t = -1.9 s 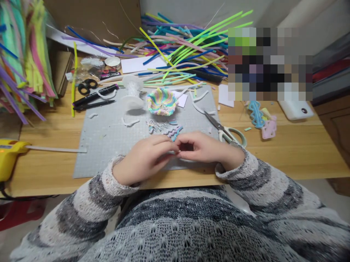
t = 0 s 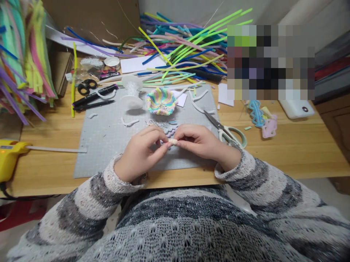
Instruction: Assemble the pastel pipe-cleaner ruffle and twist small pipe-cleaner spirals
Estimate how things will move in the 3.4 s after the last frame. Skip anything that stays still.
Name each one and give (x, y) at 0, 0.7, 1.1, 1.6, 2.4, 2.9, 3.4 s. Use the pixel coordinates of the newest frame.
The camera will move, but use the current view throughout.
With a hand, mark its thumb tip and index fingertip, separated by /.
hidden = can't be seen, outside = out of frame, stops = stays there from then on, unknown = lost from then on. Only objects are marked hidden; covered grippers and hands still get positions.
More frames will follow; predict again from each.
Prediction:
left hand: (169, 143)/(167, 146) (169, 145)/(169, 148) (170, 147)/(170, 149) (171, 152)/(168, 155) (166, 149)/(163, 152) (162, 150)/(159, 149) (162, 148)/(160, 150)
right hand: (174, 144)/(174, 146) (179, 133)/(178, 133) (184, 125)/(183, 126) (185, 132)/(183, 132) (178, 133)/(177, 132) stops

